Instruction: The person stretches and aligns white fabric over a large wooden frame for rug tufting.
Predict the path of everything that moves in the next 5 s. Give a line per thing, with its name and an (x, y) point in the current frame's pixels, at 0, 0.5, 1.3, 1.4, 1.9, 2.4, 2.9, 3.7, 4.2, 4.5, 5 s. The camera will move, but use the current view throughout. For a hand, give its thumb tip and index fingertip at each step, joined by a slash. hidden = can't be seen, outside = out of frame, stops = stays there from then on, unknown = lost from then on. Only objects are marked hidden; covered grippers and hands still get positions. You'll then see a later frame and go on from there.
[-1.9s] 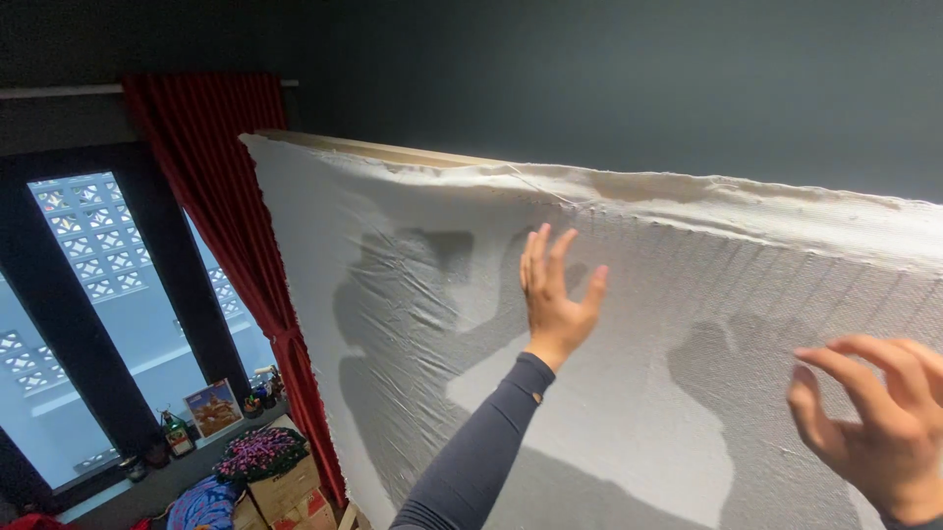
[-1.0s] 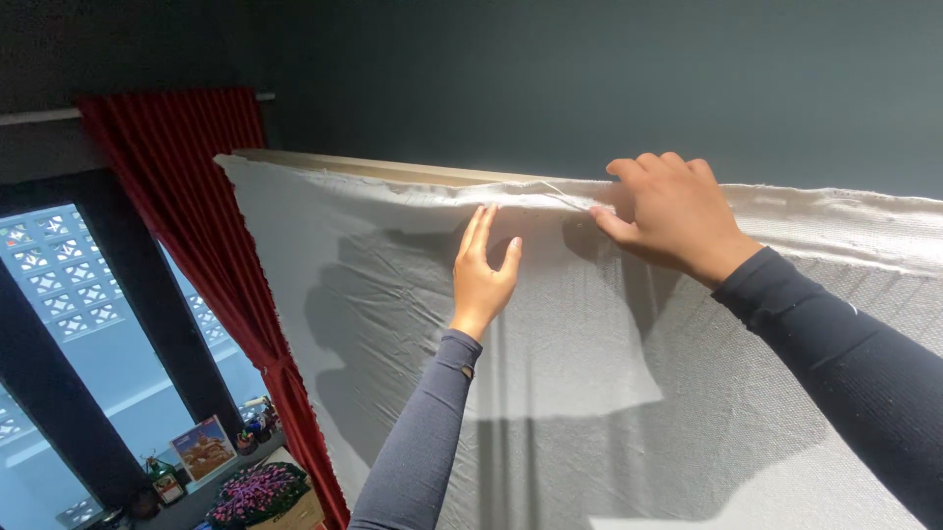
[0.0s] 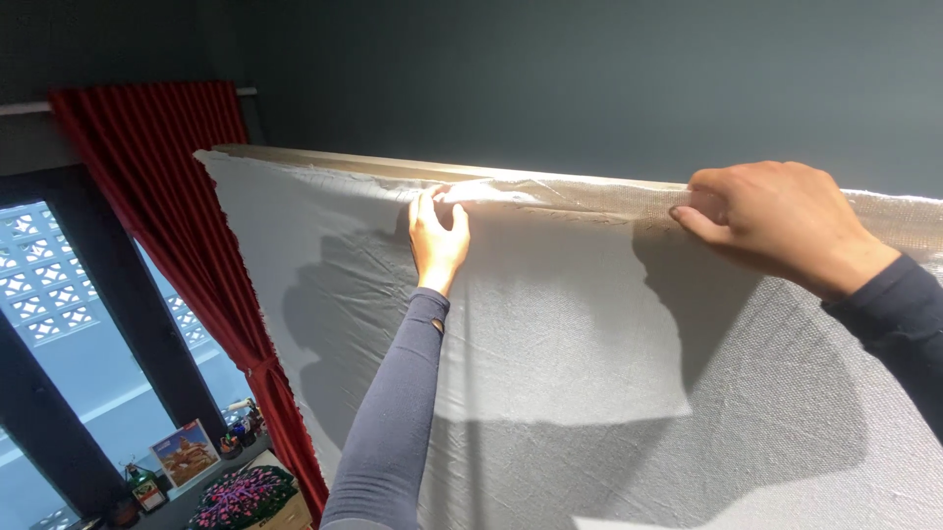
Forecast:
white tufting fabric: (548, 371) (546, 366) (542, 368) (541, 369) (536, 368) (536, 360) (529, 354) stops
left hand: (458, 208)/(442, 189) (482, 222)/(449, 191) (483, 223)/(450, 187) (479, 223)/(448, 188) (425, 209)/(407, 189) (411, 197)/(400, 182) (416, 189)/(412, 185) (421, 191)/(415, 189) (423, 189)/(417, 190) (425, 191)/(419, 191) (432, 192)/(427, 186)
right hand: (681, 212)/(702, 207) (685, 205)/(710, 216) (686, 206)/(714, 226) (686, 206)/(714, 224) (676, 227)/(704, 226) (676, 235)/(699, 229) (669, 228)/(715, 244) (640, 221)/(666, 219) (628, 234)/(648, 240) (636, 239)/(666, 251) (650, 215)/(661, 218)

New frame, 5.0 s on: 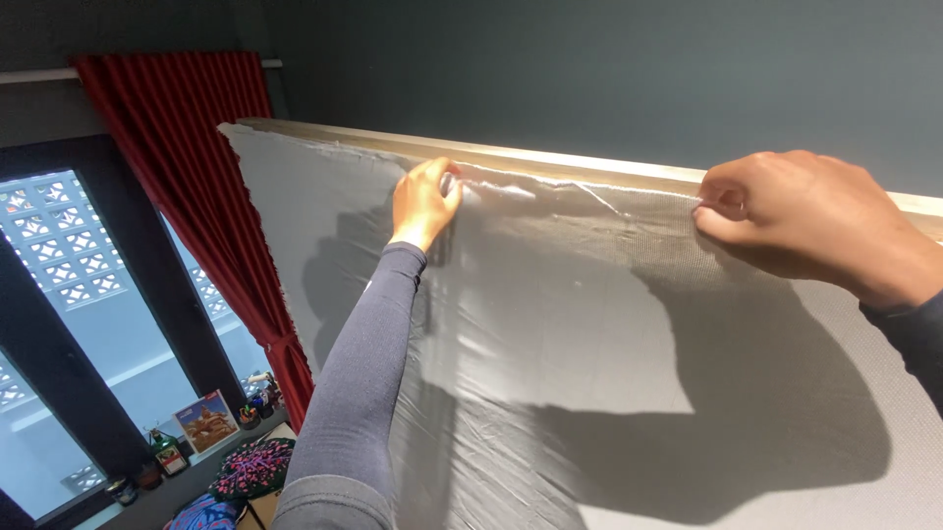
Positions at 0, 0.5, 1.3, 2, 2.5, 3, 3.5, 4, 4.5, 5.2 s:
white tufting fabric: (557, 359) (587, 379) (611, 405) (607, 407) (603, 404) stops
left hand: (459, 180)/(454, 173) (519, 204)/(503, 187) (536, 216)/(528, 201) (544, 209)/(541, 200) (552, 218)/(547, 207) (552, 219)/(547, 209) (555, 221)/(549, 210) (549, 224)/(543, 210) (549, 223)/(542, 208) (553, 223)/(549, 215)
right hand: (711, 216)/(721, 220) (567, 215)/(588, 195) (568, 205)/(575, 201) (562, 211)/(576, 204) (562, 212)/(575, 200) (561, 212)/(574, 195) (560, 211)/(570, 195) (559, 206)/(571, 194) (560, 215)/(567, 213) (555, 218)/(566, 207)

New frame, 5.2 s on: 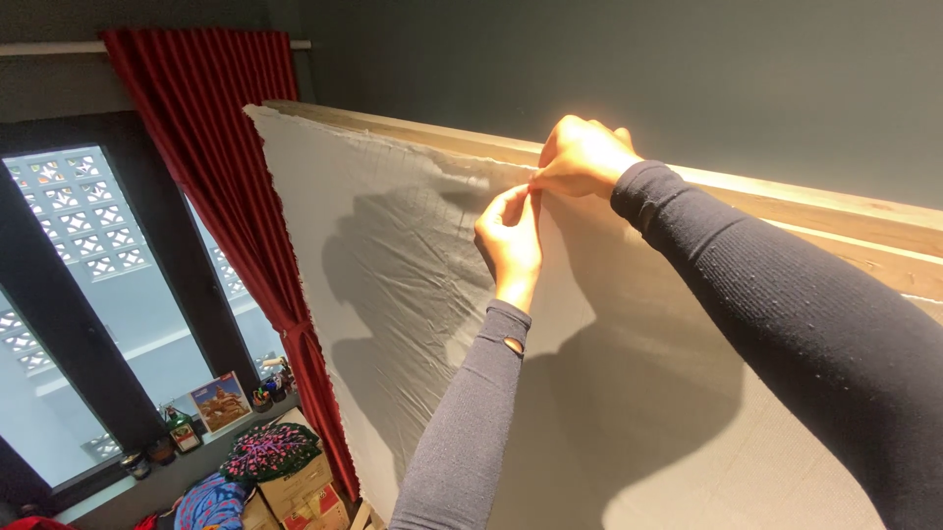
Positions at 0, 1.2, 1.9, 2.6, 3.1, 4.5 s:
left hand: (534, 191)/(531, 185) (539, 190)/(534, 180) (547, 195)/(541, 181) (564, 206)/(535, 171) (560, 198)/(559, 177) (580, 192)/(574, 185)
right hand: (535, 185)/(546, 176) (545, 179)/(558, 166) (559, 186)/(569, 184) (563, 189)/(596, 176) (572, 191)/(592, 182) (596, 191)/(612, 184)

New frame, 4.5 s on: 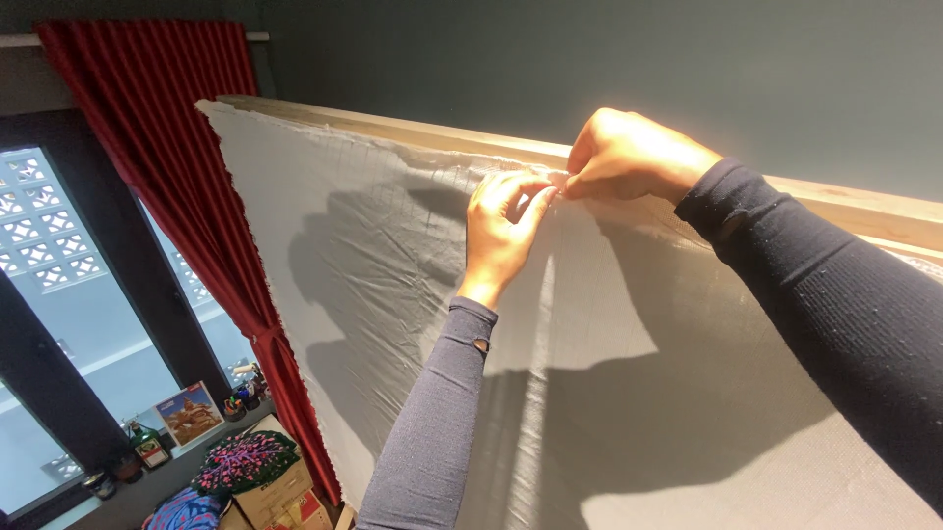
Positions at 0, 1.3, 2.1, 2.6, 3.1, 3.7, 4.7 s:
white tufting fabric: (551, 353) (559, 360) (562, 362) (562, 363) (562, 363) (564, 365) (571, 369)
left hand: (553, 192)/(546, 185) (573, 211)/(574, 180) (575, 207)/(574, 192) (579, 204)/(576, 195) (579, 206)/(579, 195) (588, 212)/(588, 193) (600, 209)/(598, 196)
right hand: (568, 190)/(584, 183) (579, 196)/(600, 189) (592, 206)/(611, 200) (590, 199)/(609, 199) (595, 203)/(610, 197) (599, 191)/(625, 180) (613, 206)/(632, 194)

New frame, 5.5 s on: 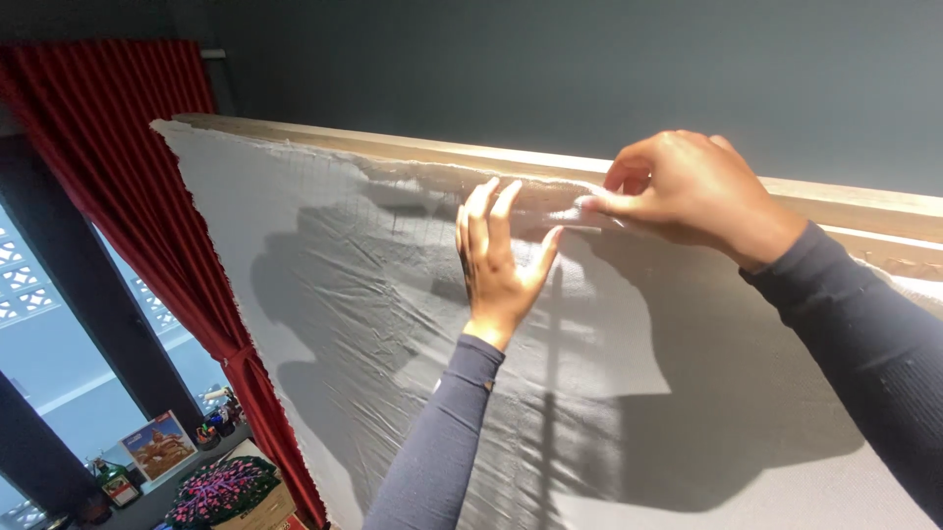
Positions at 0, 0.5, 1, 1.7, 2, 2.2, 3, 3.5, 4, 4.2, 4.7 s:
left hand: (560, 235)/(518, 187) (607, 315)/(575, 262) (557, 210)/(556, 194) (565, 211)/(562, 199) (565, 210)/(563, 202) (567, 212)/(564, 202) (576, 214)/(571, 200) (571, 212)/(570, 204) (576, 216)/(574, 207) (579, 218)/(576, 207) (583, 222)/(583, 207)
right hand: (594, 202)/(620, 190) (604, 208)/(619, 198) (585, 214)/(602, 202) (572, 210)/(591, 187) (570, 201)/(594, 193) (568, 200)/(597, 194) (601, 211)/(629, 207) (585, 213)/(600, 191) (592, 208)/(607, 198) (600, 203)/(612, 200) (607, 210)/(629, 190)

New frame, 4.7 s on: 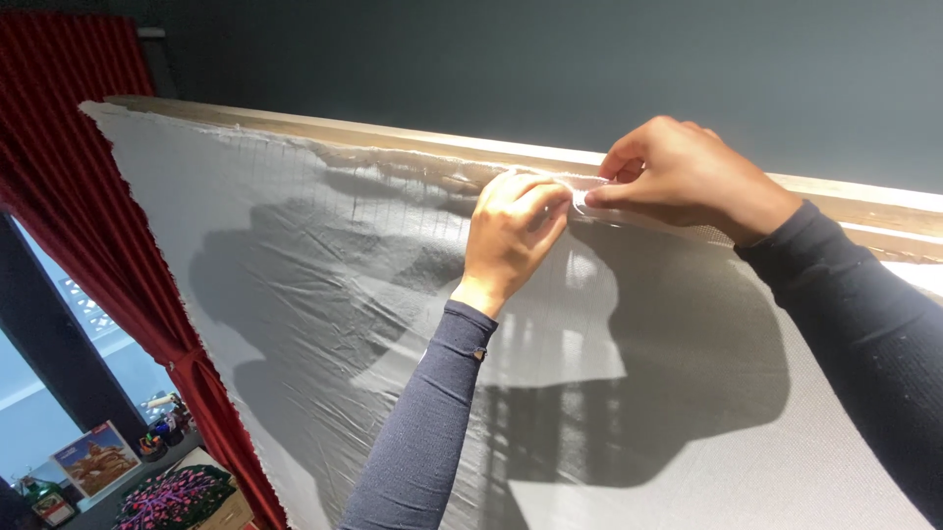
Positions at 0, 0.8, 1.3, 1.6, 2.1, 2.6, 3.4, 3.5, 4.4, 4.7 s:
white tufting fabric: (508, 356) (506, 356) (505, 357) (507, 356) (506, 357) (508, 356) (524, 357) (524, 360) stops
left hand: (564, 210)/(565, 195) (567, 207)/(565, 197) (568, 206)/(567, 197) (567, 206)/(566, 197) (572, 206)/(566, 192) (574, 217)/(540, 154) (554, 207)/(541, 184) (554, 206)/(548, 187) (559, 193)/(558, 170) (517, 190)/(526, 151)
right hand: (590, 199)/(610, 179) (582, 207)/(597, 189) (587, 197)/(606, 181) (586, 203)/(602, 183) (587, 187)/(608, 179) (607, 207)/(621, 179) (625, 205)/(636, 194) (627, 201)/(640, 189) (621, 215)/(629, 202) (638, 181)/(643, 179)

